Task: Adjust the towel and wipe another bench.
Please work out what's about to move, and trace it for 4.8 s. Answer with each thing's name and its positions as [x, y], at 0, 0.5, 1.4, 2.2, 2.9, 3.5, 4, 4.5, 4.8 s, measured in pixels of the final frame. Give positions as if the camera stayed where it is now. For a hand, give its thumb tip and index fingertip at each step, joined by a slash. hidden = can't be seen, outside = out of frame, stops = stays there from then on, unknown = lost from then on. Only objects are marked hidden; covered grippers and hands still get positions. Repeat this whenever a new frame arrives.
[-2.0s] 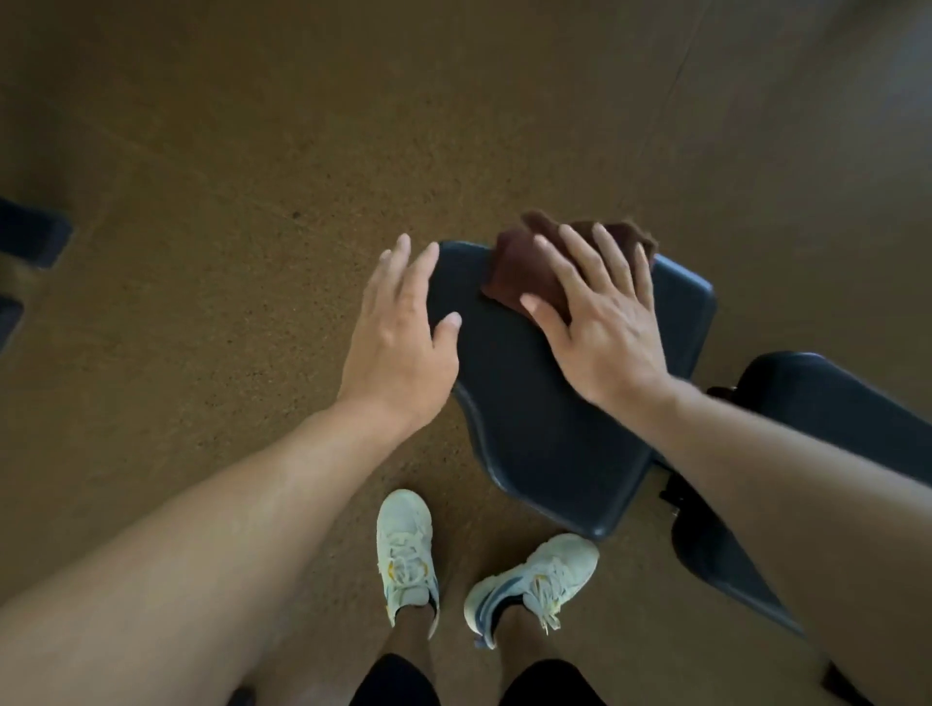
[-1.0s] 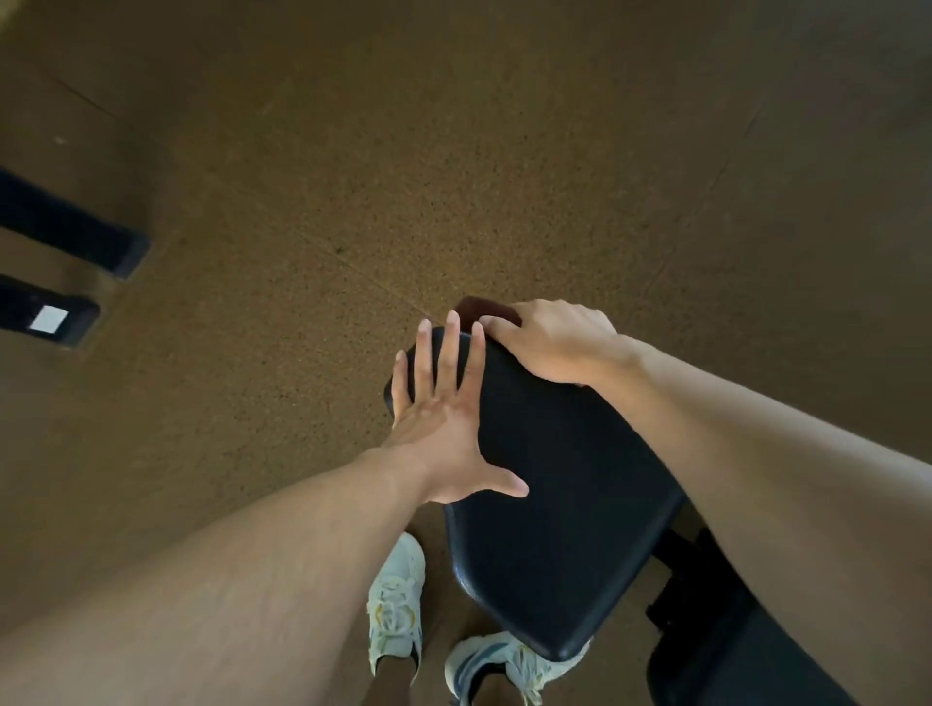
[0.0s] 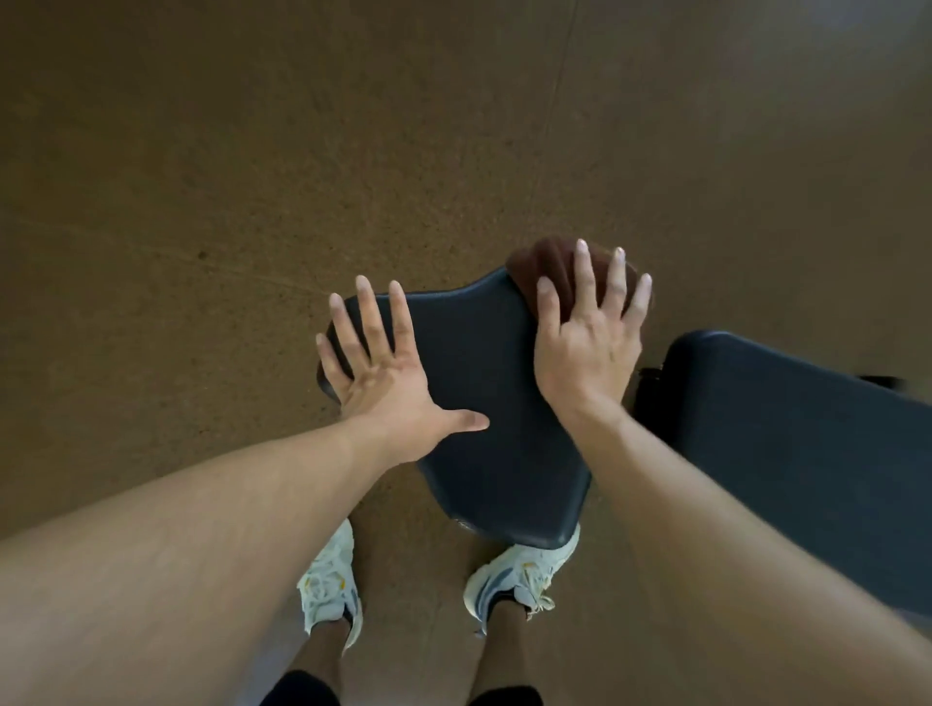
brown towel: [565, 277] [507, 460] [342, 357] [582, 369] [588, 404] [607, 524] [593, 566] [755, 469] [765, 398]
left hand: [493, 418]/[384, 283] [467, 362]/[383, 274] [230, 407]/[201, 355] [513, 378]/[473, 285] [521, 470]/[475, 290] [514, 461]/[477, 285] [536, 515]/[545, 516] [656, 540]/[666, 455] [653, 461]/[627, 358]
right hand: [548, 282]/[582, 248] [458, 514]/[497, 461] [336, 426]/[315, 391] [548, 381]/[613, 362] [552, 450]/[599, 409] [616, 537]/[610, 512] [645, 574]/[621, 538] [703, 454]/[756, 429] [722, 372]/[750, 333]

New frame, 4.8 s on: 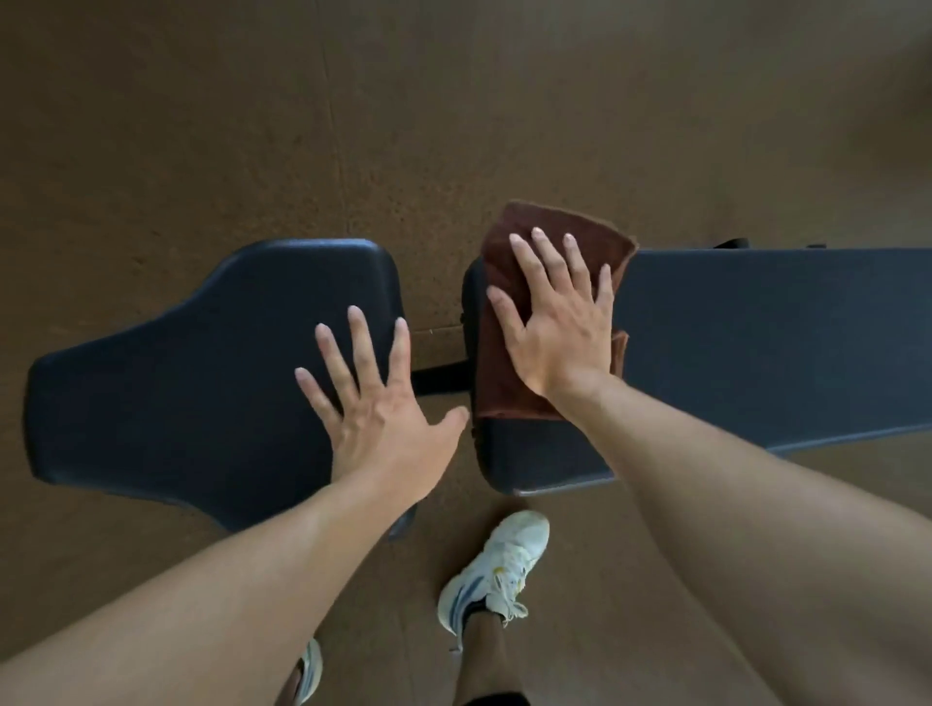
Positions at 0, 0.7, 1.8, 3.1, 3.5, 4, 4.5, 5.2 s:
brown towel: [553, 298] [543, 322] [830, 335] [540, 401] [765, 317] outside [860, 295] [773, 344]
left hand: [466, 404]/[397, 310] [470, 411]/[417, 332] [573, 354]/[469, 338] [543, 473]/[495, 436] [765, 368]/[697, 326] [819, 406]/[734, 315] [810, 381]/[731, 339] [839, 396]/[771, 355]
right hand: [501, 289]/[521, 241] [505, 321]/[493, 277] [815, 306]/[827, 282] [526, 476]/[487, 436] [750, 345]/[726, 307] outside [840, 284]/[846, 252] [771, 376]/[742, 343]

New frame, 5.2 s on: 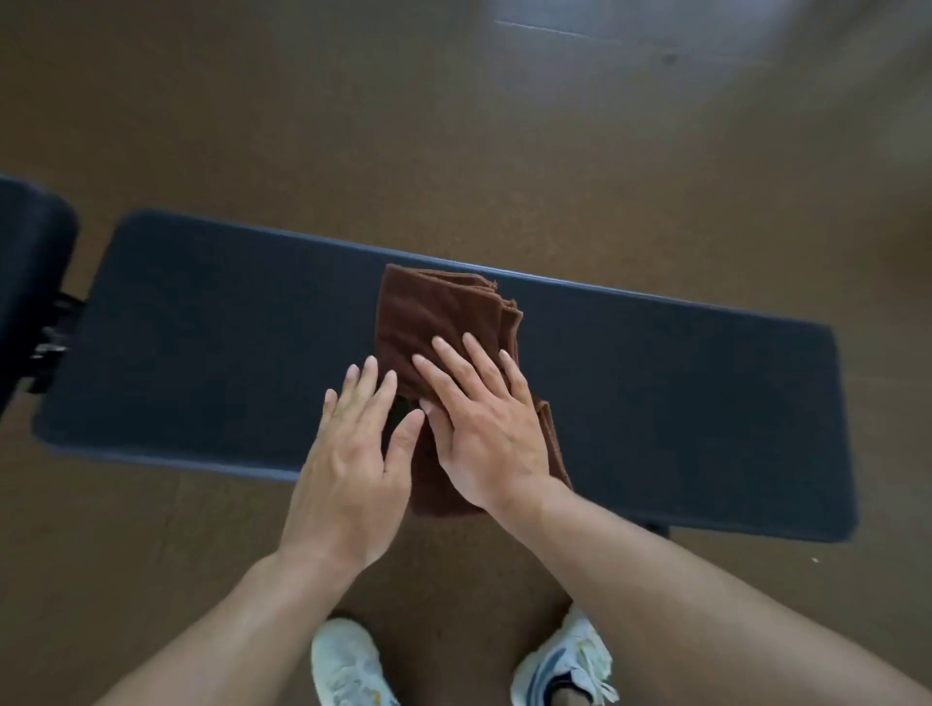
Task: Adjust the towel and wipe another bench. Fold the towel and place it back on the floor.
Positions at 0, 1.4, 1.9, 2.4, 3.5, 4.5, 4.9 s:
brown towel: [454, 364] [382, 395] [241, 527] hidden hidden hidden hidden
left hand: [414, 410]/[393, 359] [242, 543]/[253, 511] [189, 601]/[252, 572] unknown
right hand: [433, 397]/[425, 358] [351, 454]/[343, 414] [293, 605]/[241, 585] unknown

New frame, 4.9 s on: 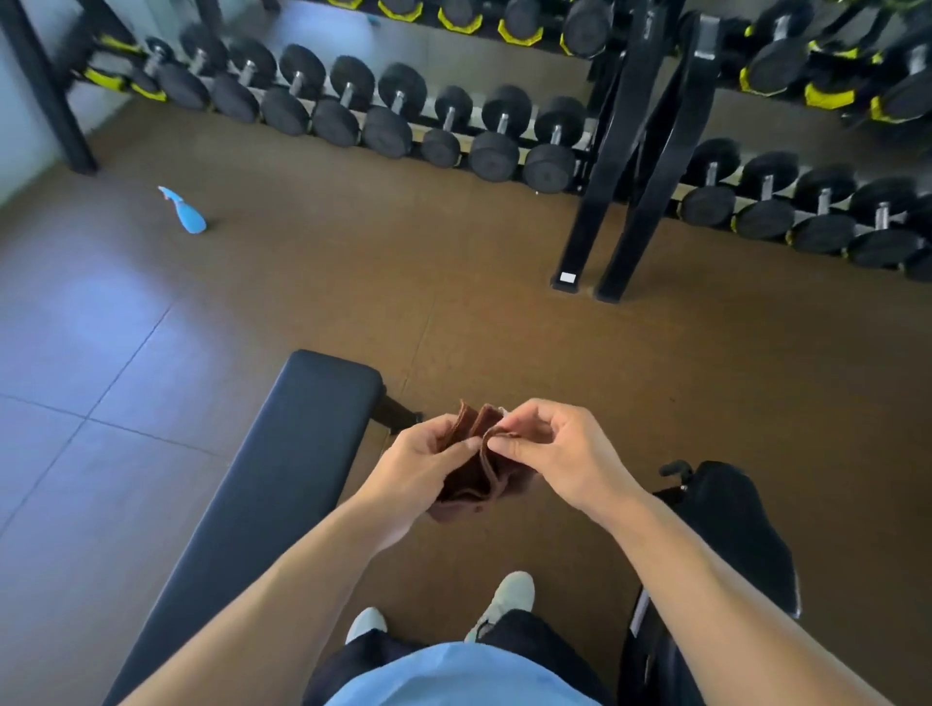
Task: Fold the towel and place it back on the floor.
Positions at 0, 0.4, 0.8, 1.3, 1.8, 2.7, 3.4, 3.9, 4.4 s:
brown towel: [475, 463] [521, 440] [457, 380] [409, 301] [403, 228] [388, 148] [290, 158] [245, 113] outside
left hand: [477, 432]/[490, 436] [507, 408]/[525, 403] [430, 360]/[444, 353] [400, 267]/[416, 263] [403, 241]/[406, 220] [357, 157]/[356, 158] [259, 140]/[252, 147] [226, 119]/[217, 109] [212, 43]/[192, 24]
right hand: [491, 444]/[495, 435] [521, 405]/[527, 394] [478, 354]/[486, 345] [405, 267]/[412, 263] [398, 209]/[405, 207] [380, 100]/[390, 121] [286, 143]/[292, 154] [238, 112]/[239, 127] outside

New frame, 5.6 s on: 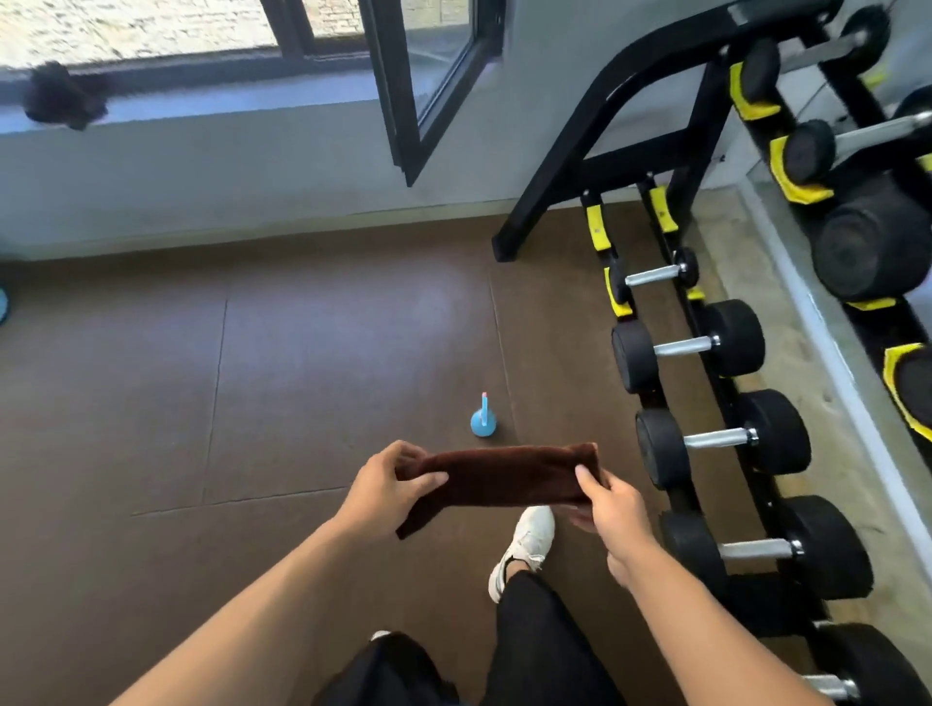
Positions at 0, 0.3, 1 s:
brown towel: [502, 476] [504, 405] [486, 404]
left hand: [443, 476]/[427, 473] [463, 405]/[457, 397] [455, 398]/[451, 395]
right hand: [579, 466]/[572, 467] [553, 412]/[551, 415] [524, 405]/[523, 408]

